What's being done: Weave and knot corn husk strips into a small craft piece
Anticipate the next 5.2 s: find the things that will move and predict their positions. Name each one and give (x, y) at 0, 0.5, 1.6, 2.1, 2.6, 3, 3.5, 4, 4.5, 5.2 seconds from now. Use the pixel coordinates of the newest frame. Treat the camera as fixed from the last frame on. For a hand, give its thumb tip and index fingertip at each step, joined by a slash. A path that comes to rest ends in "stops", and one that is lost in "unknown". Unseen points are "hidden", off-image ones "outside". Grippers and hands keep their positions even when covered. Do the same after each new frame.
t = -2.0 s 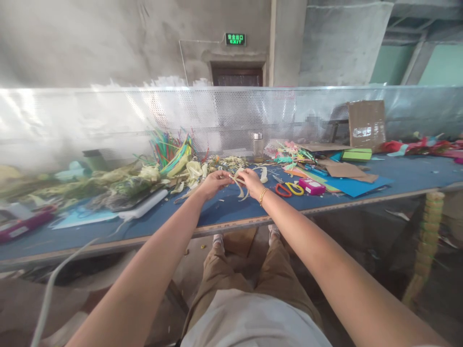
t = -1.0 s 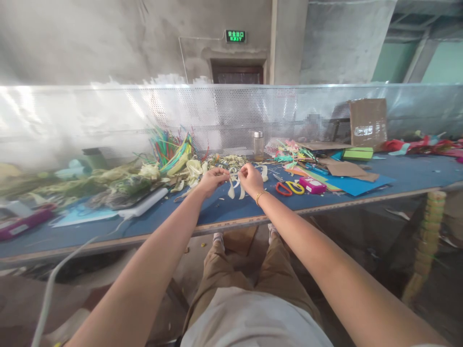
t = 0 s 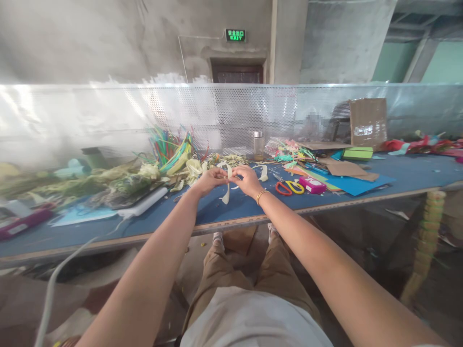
pale woven corn husk strips: (229, 178) (230, 179) (229, 174) (225, 174) (230, 176) (232, 178) (232, 181) (233, 180) (234, 181) (238, 183)
left hand: (230, 183)/(227, 178) (231, 184)/(228, 177) (229, 174)/(226, 176) (221, 173)/(217, 171) (229, 177)/(225, 175) (230, 178)/(226, 176) (232, 181)/(228, 178) (233, 181)/(229, 179) (233, 182)/(230, 181) (237, 189)/(236, 186)
right hand: (229, 179)/(231, 180) (231, 178)/(235, 181) (235, 174)/(232, 175) (231, 176)/(229, 173) (230, 176)/(233, 178) (235, 180)/(238, 183) (235, 181)/(238, 184) (233, 180)/(235, 183) (232, 178)/(235, 178) (236, 172)/(240, 174)

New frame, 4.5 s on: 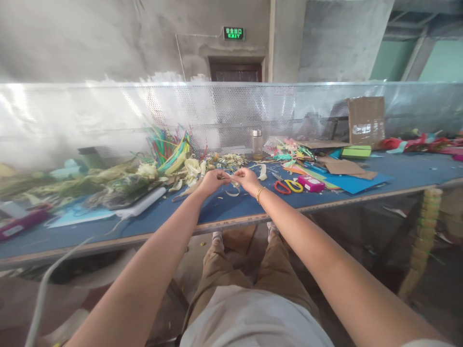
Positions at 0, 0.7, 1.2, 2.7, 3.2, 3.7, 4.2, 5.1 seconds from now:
left hand: (232, 182)/(228, 180) (236, 188)/(235, 185) (236, 192)/(236, 188) (232, 176)/(233, 182) (231, 178)/(230, 181) unknown
right hand: (231, 177)/(234, 178) (235, 171)/(238, 173) (242, 173)/(243, 173) (238, 168)/(238, 174) (238, 170)/(239, 176) (231, 176)/(232, 179) (234, 171)/(235, 174) (232, 177)/(234, 181)

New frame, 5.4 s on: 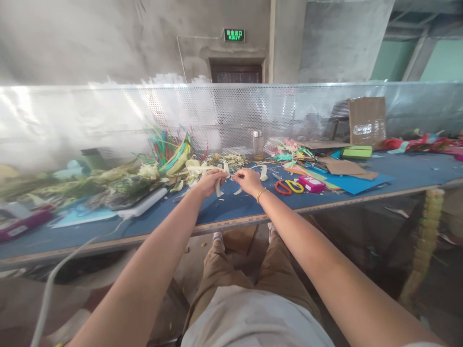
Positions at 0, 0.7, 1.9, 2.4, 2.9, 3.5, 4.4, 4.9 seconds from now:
pale woven corn husk strips: (226, 174) (233, 176) stops
left hand: (229, 175)/(224, 178) (232, 178)/(234, 180) (234, 182)/(235, 181) (236, 183)/(236, 181) (235, 180)/(235, 180) (232, 177)/(230, 176) (235, 180)/(234, 179) (232, 178)/(230, 178)

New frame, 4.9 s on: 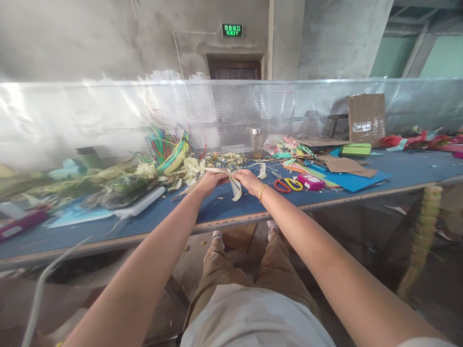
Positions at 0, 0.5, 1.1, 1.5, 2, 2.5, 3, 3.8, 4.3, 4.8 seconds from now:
left hand: (230, 176)/(229, 177) (229, 174)/(228, 176) (230, 175)/(229, 177) (229, 173)/(226, 177) (229, 174)/(226, 176) (232, 176)/(233, 171) (232, 177)/(230, 176) (227, 172)/(222, 170) (230, 174)/(228, 173) (230, 175)/(229, 173)

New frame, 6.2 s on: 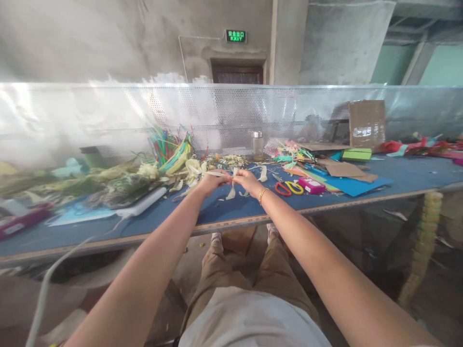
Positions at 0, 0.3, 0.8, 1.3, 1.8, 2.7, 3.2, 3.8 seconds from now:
right hand: (234, 180)/(236, 181) (234, 180)/(236, 181) (232, 177)/(235, 175) (232, 176)/(234, 177) (232, 176)/(234, 178) (233, 175)/(233, 175) (232, 176)/(232, 178) (239, 173)/(234, 172)

